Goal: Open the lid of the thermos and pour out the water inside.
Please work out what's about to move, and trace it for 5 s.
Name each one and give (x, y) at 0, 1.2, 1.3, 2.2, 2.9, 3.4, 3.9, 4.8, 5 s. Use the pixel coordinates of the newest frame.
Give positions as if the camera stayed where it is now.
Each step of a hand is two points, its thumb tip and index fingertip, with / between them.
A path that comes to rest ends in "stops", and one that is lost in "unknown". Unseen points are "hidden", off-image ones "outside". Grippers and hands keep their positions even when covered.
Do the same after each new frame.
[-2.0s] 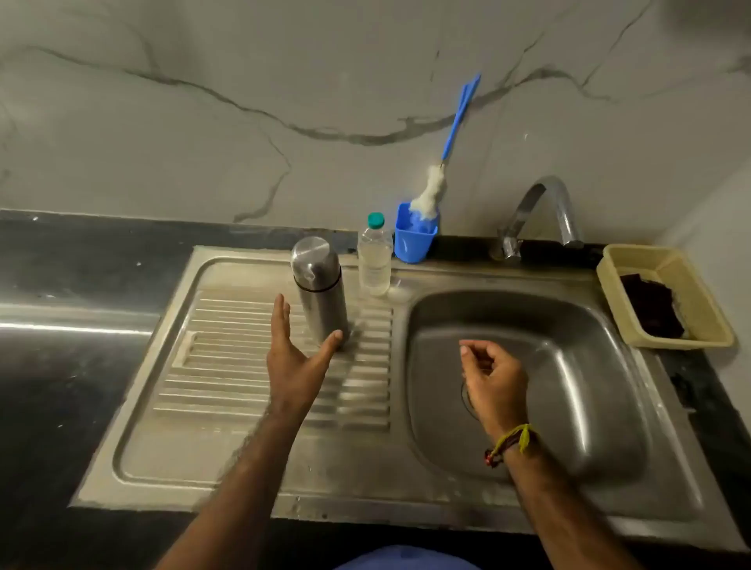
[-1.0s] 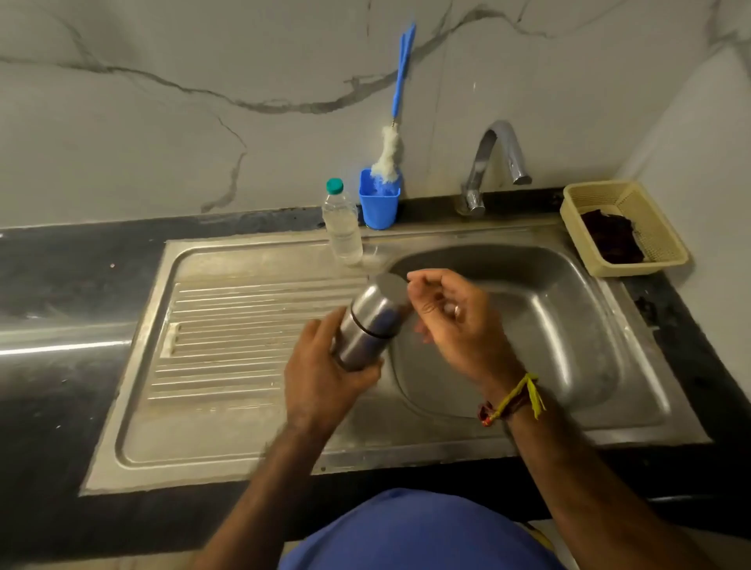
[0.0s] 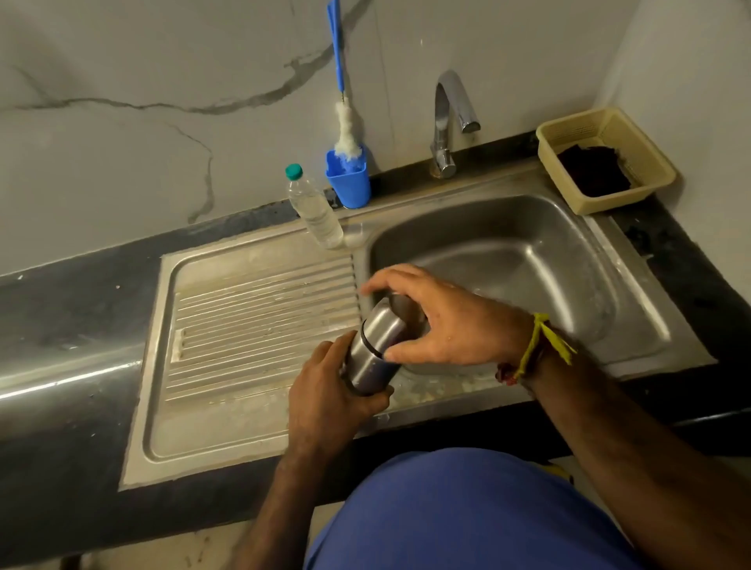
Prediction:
steel thermos body: (365, 375) (296, 380) (289, 379) (309, 367) (316, 384) (308, 390) (260, 392) (283, 378) (310, 372)
steel cup lid with black inside: (392, 323) (367, 310) (344, 298) (329, 282) stops
black thermos stopper: hidden (288, 321) (279, 322) (324, 314) (332, 332) (323, 336) (361, 331) (315, 329) (305, 329)
left hand: (392, 391)/(358, 331) (327, 385)/(286, 353) (320, 381)/(281, 354) (332, 384)/(299, 331) (342, 405)/(314, 347) (337, 409)/(303, 354) (296, 405)/(256, 369) (311, 396)/(277, 348) (336, 393)/(301, 344)
right hand: (384, 352)/(361, 293) (358, 335)/(368, 299) (335, 324)/(348, 289) (281, 321)/(331, 322) (319, 356)/(307, 311) (312, 368)/(296, 320) (359, 355)/(353, 319) (363, 319)/(372, 287) (447, 326)/(461, 306)

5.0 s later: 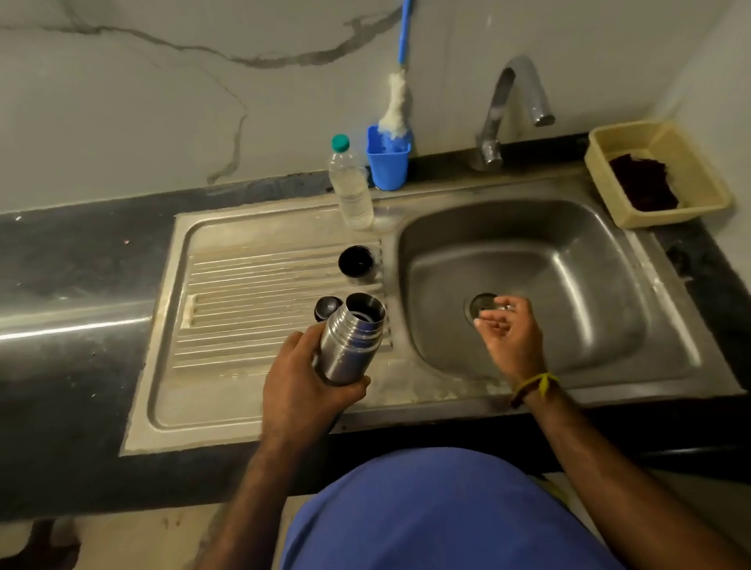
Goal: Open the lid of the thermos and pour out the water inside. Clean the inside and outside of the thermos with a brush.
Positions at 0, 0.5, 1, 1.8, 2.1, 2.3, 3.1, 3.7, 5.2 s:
steel thermos body: (344, 358) (409, 356) (414, 353) (417, 358) (416, 360) (417, 359) (418, 357) (420, 340) (419, 316)
left hand: (369, 384)/(335, 328) (422, 384)/(405, 335) (427, 374)/(409, 325) (429, 375)/(411, 324) (429, 376)/(411, 328) (430, 376)/(412, 329) (432, 374)/(414, 327) (428, 369)/(412, 321) (442, 338)/(410, 299)
right hand: (477, 325)/(495, 307) (516, 339)/(517, 325) (515, 332)/(515, 328) (518, 329)/(521, 324) (520, 329)/(522, 324) (521, 329)/(524, 323) (520, 328)/(524, 322) (522, 327)/(524, 323) (516, 329)/(516, 334)

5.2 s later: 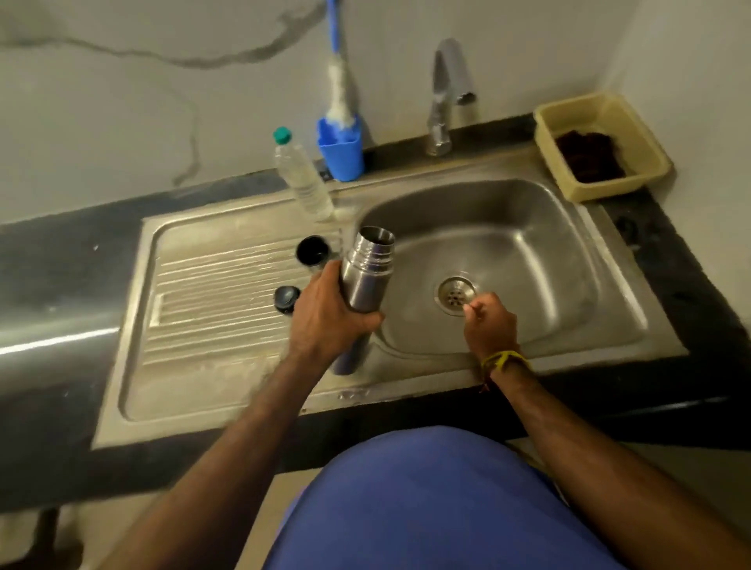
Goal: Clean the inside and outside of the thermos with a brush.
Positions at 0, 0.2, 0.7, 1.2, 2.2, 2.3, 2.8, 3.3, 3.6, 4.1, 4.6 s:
steel thermos body: (361, 296) (340, 281) (335, 275) (337, 276) (361, 255) (370, 244) (429, 233) (443, 234) (420, 259) (377, 257) (376, 275)
blue and white bottle brush: (337, 61) (337, 61) (337, 61) (327, 68) (526, 75) (575, 113) (647, 130) (517, 153) (502, 168) (391, 227) (378, 249)
left hand: (385, 315)/(353, 280) (369, 302)/(332, 265) (359, 297)/(329, 250) (360, 298)/(333, 250) (377, 283)/(356, 239) (385, 275)/(364, 226) (438, 267)/(425, 217) (456, 264)/(441, 208) (434, 287)/(421, 239) (391, 287)/(376, 235) (390, 308)/(372, 259)
right hand: (468, 306)/(471, 311) (449, 283)/(455, 284) (350, 117)/(354, 119) (319, 64)/(327, 70) (536, 47)/(529, 61) (584, 96)/(575, 100) (664, 110)/(651, 111) (518, 136)/(516, 142) (548, 89)/(542, 98) (419, 177)/(419, 164) (388, 184)/(393, 189)

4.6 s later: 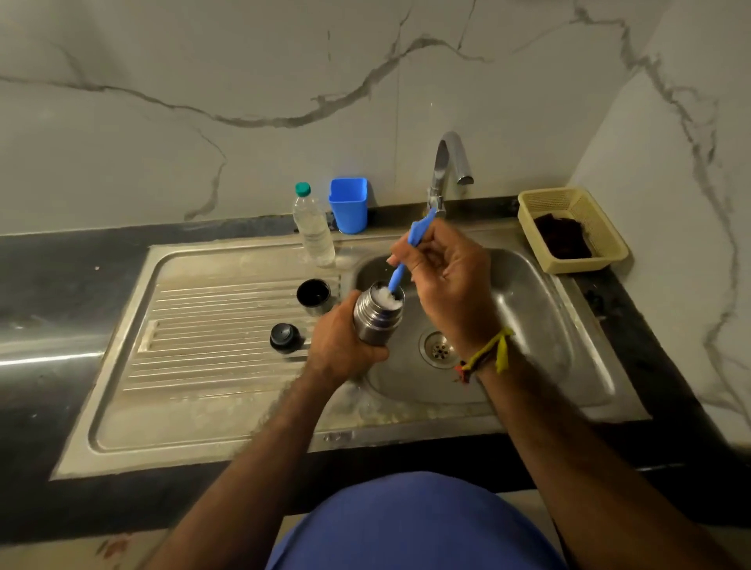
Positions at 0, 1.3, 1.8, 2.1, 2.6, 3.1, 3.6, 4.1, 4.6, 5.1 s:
steel thermos body: (375, 320) (365, 321) (375, 320) (383, 318) (363, 252) (400, 274) (414, 278) (415, 288) (418, 298) (425, 302)
blue and white bottle brush: (388, 295) (393, 277) (404, 285) (412, 291) (439, 277) (470, 306) (477, 314) (483, 328) (489, 334) (496, 341)
left hand: (386, 351)/(373, 305) (378, 350)/(366, 307) (385, 351)/(376, 302) (391, 351)/(386, 305) (381, 279)/(389, 237) (416, 293)/(432, 261) (423, 304)/(441, 268) (420, 313)/(438, 278) (423, 324)/(439, 294) (430, 324)/(446, 297)
right hand: (403, 242)/(406, 246) (405, 244)/(401, 253) (423, 242)/(413, 258) (431, 256)/(420, 269) (473, 293)/(472, 290) (491, 320)/(498, 331) (485, 328)/(488, 337) (492, 332)/(484, 353) (494, 346)/(504, 343) (483, 351)/(494, 353)

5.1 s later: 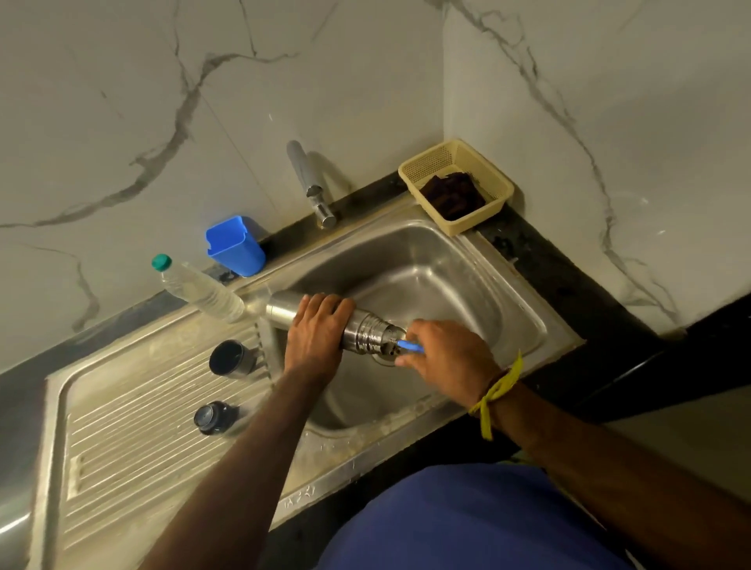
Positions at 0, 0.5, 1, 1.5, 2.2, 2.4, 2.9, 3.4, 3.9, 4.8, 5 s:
steel thermos body: (333, 323) (327, 308) (343, 291) (336, 316) (327, 356) (322, 358) (314, 350) (307, 346) (280, 324) (265, 292) (270, 301)
blue and white bottle brush: (399, 344) (403, 327) (397, 336) (392, 307) (377, 345) (378, 339) (365, 340) (370, 353) (379, 372) (385, 380) (393, 384)
left hand: (348, 342)/(352, 309) (351, 327)/(350, 289) (357, 318)/(352, 277) (353, 327)/(325, 292) (302, 325)/(339, 329) (304, 334)/(328, 332) (293, 322)/(323, 322) (280, 323)/(317, 323) (252, 308)/(289, 309) (240, 281)/(280, 286) (241, 290)/(280, 292)
right hand: (398, 354)/(412, 349) (405, 328)/(427, 321) (389, 334)/(416, 308) (399, 319)/(424, 317) (390, 364)/(381, 344) (390, 356)/(386, 336) (377, 350)/(371, 332) (380, 363)/(376, 347) (386, 382)/(382, 367) (393, 392)/(391, 372) (403, 396)/(402, 378)

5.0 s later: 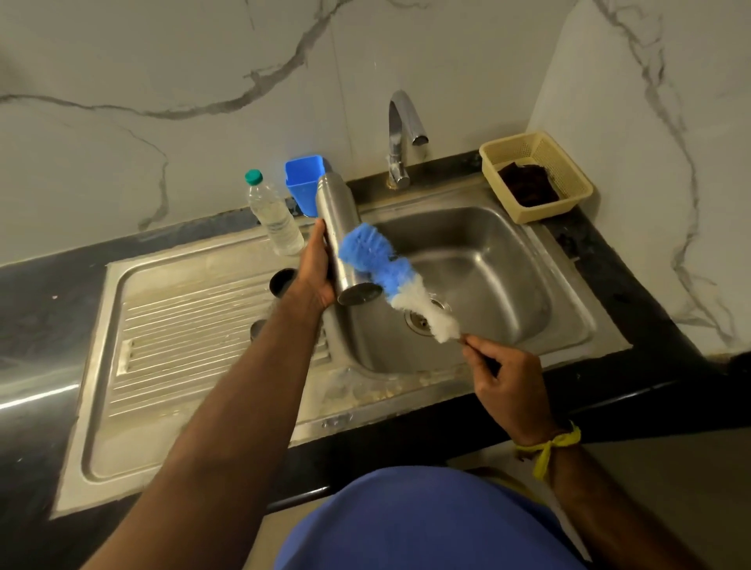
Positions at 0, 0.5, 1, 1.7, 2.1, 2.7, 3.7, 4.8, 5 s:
steel thermos body: (346, 239) (363, 260) (366, 273) (362, 249) (351, 234) (375, 264) (373, 273) (375, 262) (385, 275)
blue and white bottle brush: (458, 336) (436, 304) (436, 283) (440, 336) (458, 352) (445, 321) (445, 334) (459, 337) (455, 325)
left hand: (326, 220)/(354, 234) (344, 234)/(376, 250) (349, 247)/(379, 266) (353, 238)/(375, 253) (341, 218)/(376, 241) (355, 246)/(386, 261) (360, 258)/(384, 277) (363, 251)/(386, 269) (370, 258)/(390, 274)
right hand: (466, 348)/(466, 333) (445, 310)/(444, 298) (445, 289)/(444, 278) (449, 348)/(449, 334) (464, 362)/(462, 346) (454, 329)/(455, 317) (451, 344)/(450, 330) (467, 346)/(467, 332) (464, 331)/(462, 321)

